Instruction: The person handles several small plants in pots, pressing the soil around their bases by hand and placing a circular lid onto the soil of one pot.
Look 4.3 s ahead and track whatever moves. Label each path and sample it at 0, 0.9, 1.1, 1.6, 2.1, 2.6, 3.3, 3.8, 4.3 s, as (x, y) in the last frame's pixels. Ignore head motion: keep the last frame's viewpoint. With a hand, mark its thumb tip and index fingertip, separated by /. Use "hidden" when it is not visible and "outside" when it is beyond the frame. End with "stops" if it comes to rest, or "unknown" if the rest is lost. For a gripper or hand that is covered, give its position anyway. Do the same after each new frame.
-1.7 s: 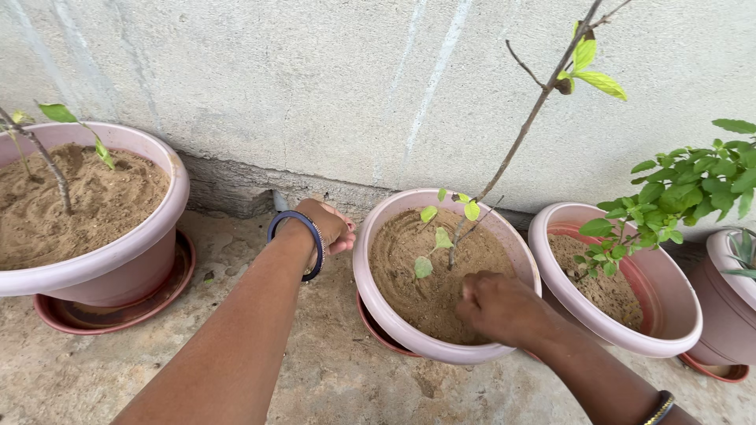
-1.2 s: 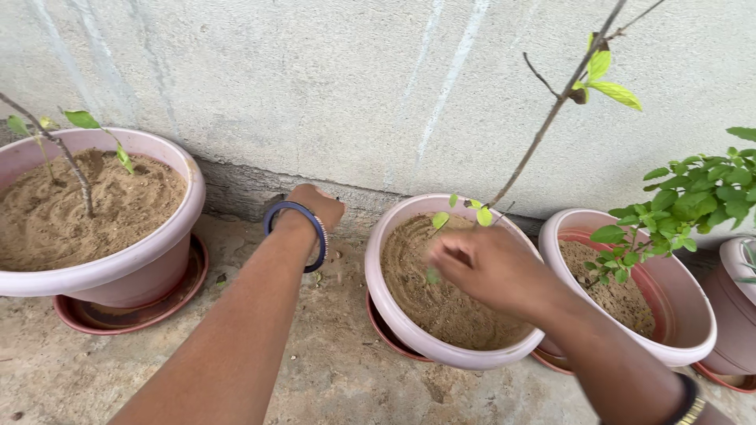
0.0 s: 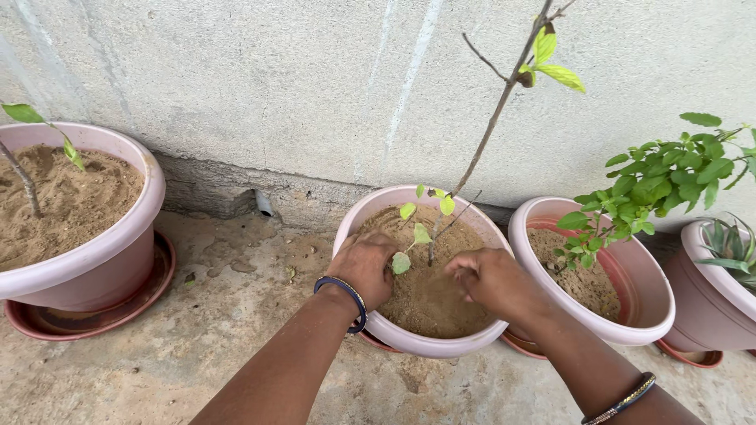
left hand: (383, 274)/(396, 255) (382, 271)/(390, 262) (382, 269)/(390, 258) (383, 269)/(389, 266) stops
right hand: (451, 285)/(442, 285) (462, 295)/(457, 291) (447, 303)/(436, 304) (422, 324)/(417, 318) (448, 293)/(442, 290) (429, 318)/(424, 317) (433, 311)/(430, 310) (446, 291)/(448, 290) (448, 316)/(446, 314)

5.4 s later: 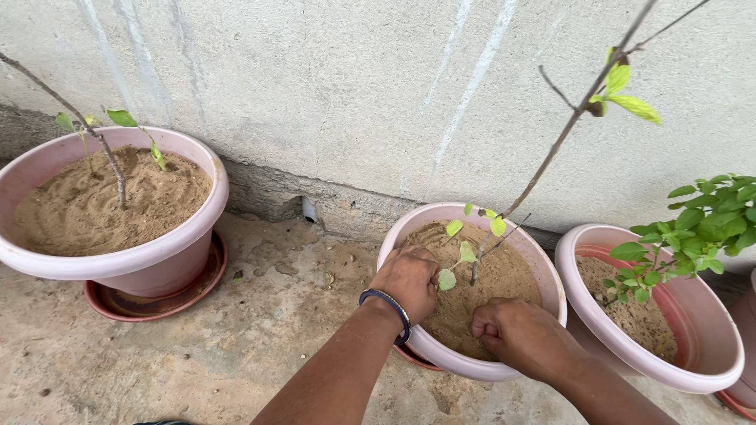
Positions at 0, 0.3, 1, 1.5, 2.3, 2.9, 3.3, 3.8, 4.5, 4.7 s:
left hand: (427, 284)/(431, 286) (425, 283)/(430, 285) (214, 203)/(225, 193) (166, 219)/(168, 213) (154, 216)/(161, 215) (162, 222)/(166, 215) (158, 220)/(162, 214) (165, 211)/(158, 202) (178, 221)/(182, 219) (182, 223)/(184, 215)
right hand: (488, 339)/(484, 336) (487, 340)/(480, 336) (312, 200)/(309, 199) (158, 232)/(153, 213) (159, 254)/(158, 246) (164, 254)/(162, 248) (171, 254)/(167, 247) (187, 232)/(177, 227) (244, 205)/(238, 204) (256, 198)/(249, 195)

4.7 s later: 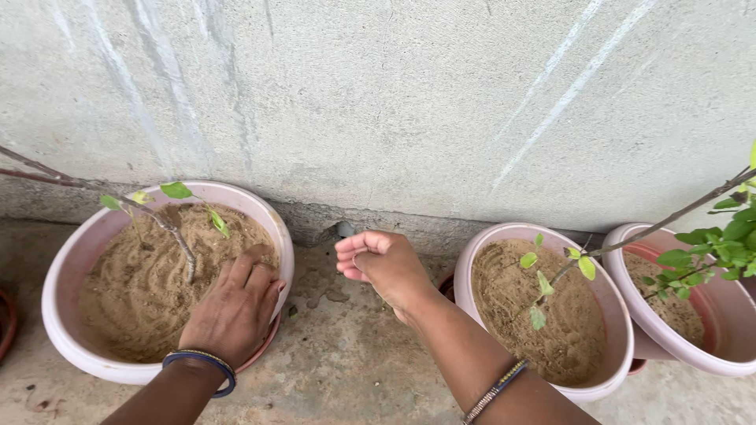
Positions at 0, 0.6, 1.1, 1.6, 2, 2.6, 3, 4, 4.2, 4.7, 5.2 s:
left hand: (279, 287)/(274, 275) (281, 282)/(273, 269) (448, 295)/(439, 277) (501, 311)/(496, 276) (498, 302)/(494, 278) (501, 303)/(497, 282) (502, 298)/(497, 278) (513, 309)/(503, 287) (516, 315)/(502, 287) (507, 311)/(504, 287) (500, 303)/(499, 284)
right hand: (354, 252)/(342, 247) (432, 277)/(412, 274) (528, 348)/(521, 353) (558, 357)/(548, 351) (570, 311)/(559, 288) (571, 325)/(562, 310) (572, 313)/(567, 307) (599, 313)/(585, 312) (605, 310)/(575, 289) (575, 322)/(563, 323) (592, 344)/(583, 342)

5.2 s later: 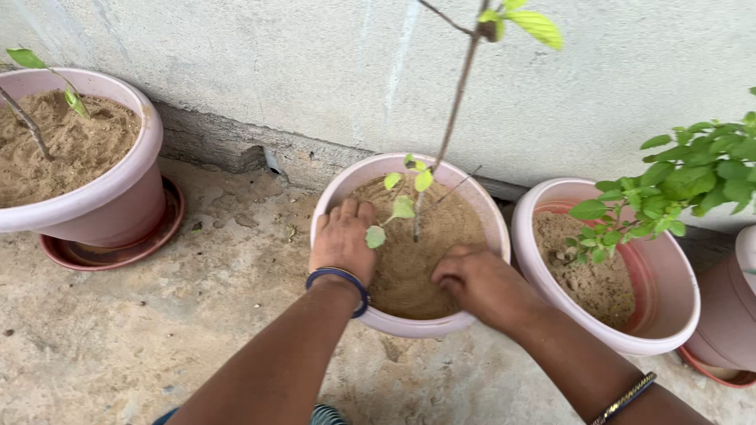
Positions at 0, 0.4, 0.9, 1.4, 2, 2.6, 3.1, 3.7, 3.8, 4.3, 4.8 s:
small round brown clay lid: hidden hidden hidden (566, 280) (565, 286) (717, 254) outside (732, 282) (725, 280) (749, 285) (694, 256)
left hand: (361, 232)/(367, 214) (363, 238)/(348, 186) (539, 266)/(556, 233) (552, 258)/(548, 240) (551, 263)/(547, 249) (526, 261)/(526, 247) (552, 256)/(552, 242) (544, 253)/(543, 242) (542, 252)/(542, 241) (543, 255)/(544, 240) (567, 259)/(549, 242)
right hand: (443, 285)/(437, 283) (455, 269)/(448, 261) (599, 286)/(591, 277) (581, 287)/(572, 268) (557, 283)/(554, 278) (705, 254)/(700, 249) outside (712, 273)/(727, 277) (710, 279)/(729, 282) (728, 277)/(742, 283) (672, 244)/(675, 241)

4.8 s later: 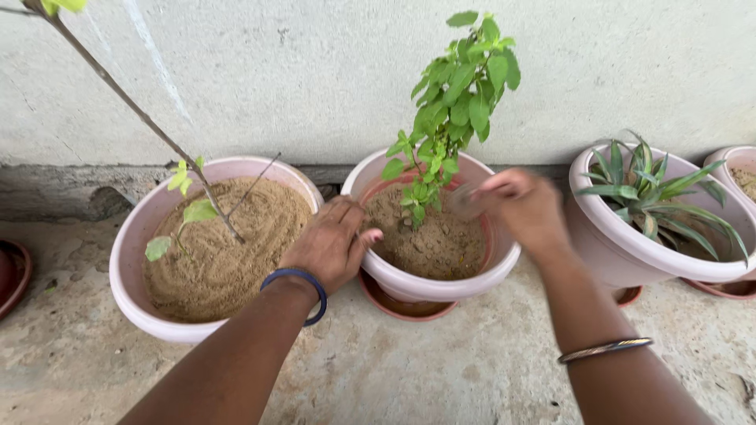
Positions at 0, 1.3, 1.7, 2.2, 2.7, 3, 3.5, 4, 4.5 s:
small round brown clay lid: (468, 201) (379, 228) stops
right hand: (476, 195)/(481, 191) (466, 259)/(466, 254) (468, 253)/(465, 255) (452, 252)/(458, 250) (455, 267)/(455, 263) (461, 245)/(466, 243) (500, 218)/(507, 216) (567, 194)/(574, 195) (482, 245)/(475, 242)

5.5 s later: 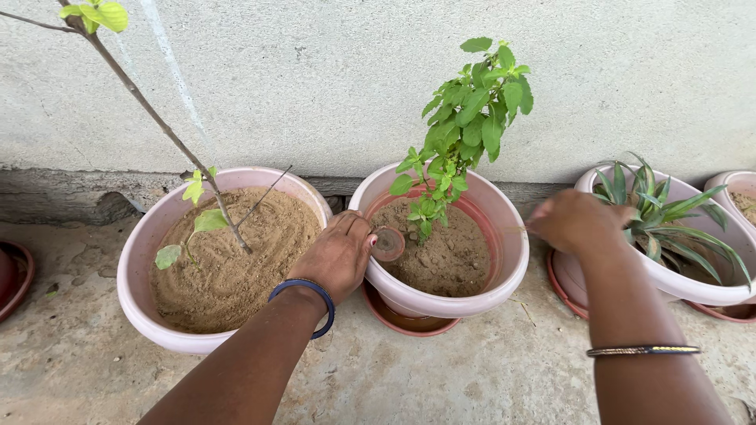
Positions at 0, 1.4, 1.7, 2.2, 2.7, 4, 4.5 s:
right hand: (535, 226)/(540, 226) (409, 255)/(410, 246) (429, 252)/(431, 249) (533, 208)/(550, 182) (475, 260)/(470, 255) (425, 266)/(435, 261) (395, 267)/(394, 247)

